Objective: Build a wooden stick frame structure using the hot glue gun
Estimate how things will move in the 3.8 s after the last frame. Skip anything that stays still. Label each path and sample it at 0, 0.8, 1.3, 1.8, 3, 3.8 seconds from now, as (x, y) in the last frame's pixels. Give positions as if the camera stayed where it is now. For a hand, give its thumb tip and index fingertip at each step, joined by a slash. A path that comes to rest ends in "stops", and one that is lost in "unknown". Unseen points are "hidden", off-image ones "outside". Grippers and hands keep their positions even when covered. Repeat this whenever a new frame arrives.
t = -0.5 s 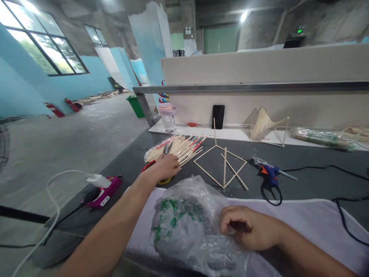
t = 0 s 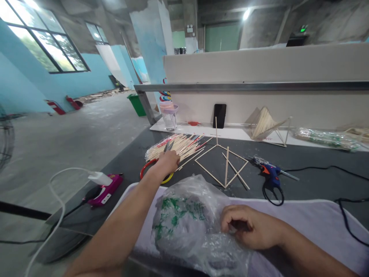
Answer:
clear plastic bag with green print: (197, 226) (198, 223) (198, 215) (197, 214) (189, 206) (183, 205)
left hand: (175, 165)/(177, 165) (188, 184)/(189, 186) (175, 185)/(180, 184) (173, 203)/(174, 207) (162, 189)/(161, 189) (156, 187)/(158, 182)
right hand: (247, 237)/(226, 236) (232, 218)/(227, 215) (236, 212)/(229, 211) (231, 208)/(226, 207) (265, 186)/(261, 168) (240, 214)/(236, 219)

